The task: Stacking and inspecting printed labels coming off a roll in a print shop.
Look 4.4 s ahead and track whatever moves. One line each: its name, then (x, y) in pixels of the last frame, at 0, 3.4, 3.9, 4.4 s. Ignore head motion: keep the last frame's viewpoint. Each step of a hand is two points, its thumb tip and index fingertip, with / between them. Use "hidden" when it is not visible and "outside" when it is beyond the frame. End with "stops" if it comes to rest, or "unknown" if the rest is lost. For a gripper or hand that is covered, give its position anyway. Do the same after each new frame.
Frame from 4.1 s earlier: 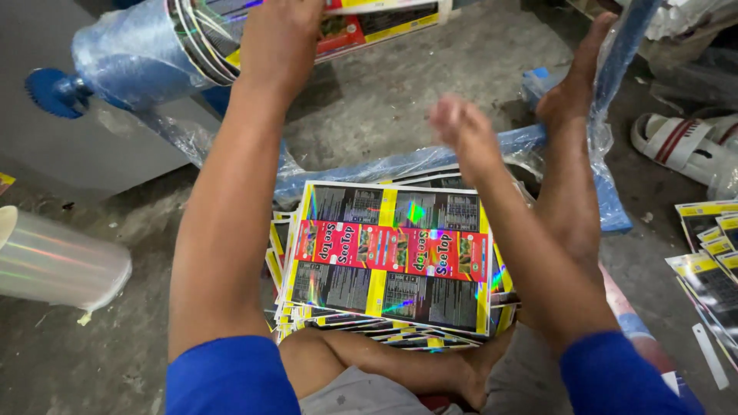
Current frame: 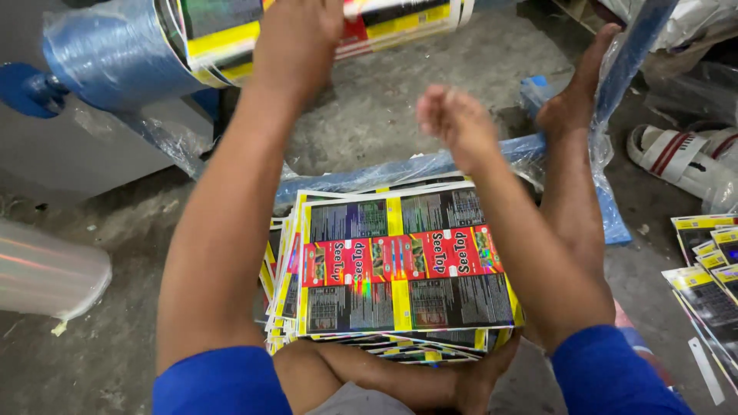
blue roller wrapped with printed labels: (219, 44) hidden hidden (169, 69)
black, red and yellow label sheet: hidden (417, 276) (402, 260) (394, 264)
right hand: (449, 91)/(431, 92) (410, 204)/(399, 193) (409, 218)/(406, 187) outside/(415, 4)

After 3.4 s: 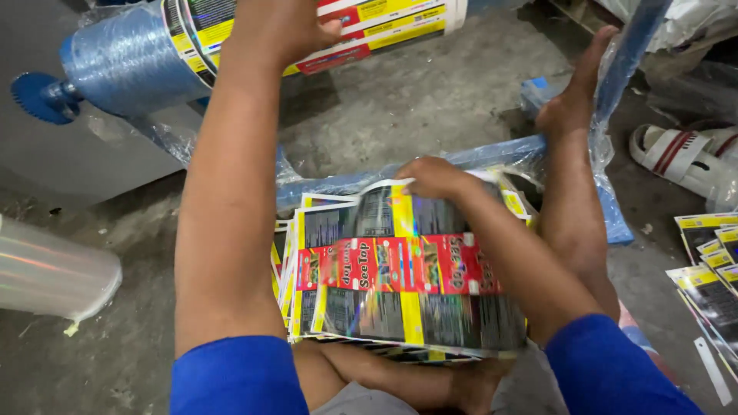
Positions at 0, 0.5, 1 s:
black, red and yellow label sheet: (413, 265) (397, 250) (390, 253)
right hand: (406, 195)/(395, 184) (404, 210)/(401, 178) outside

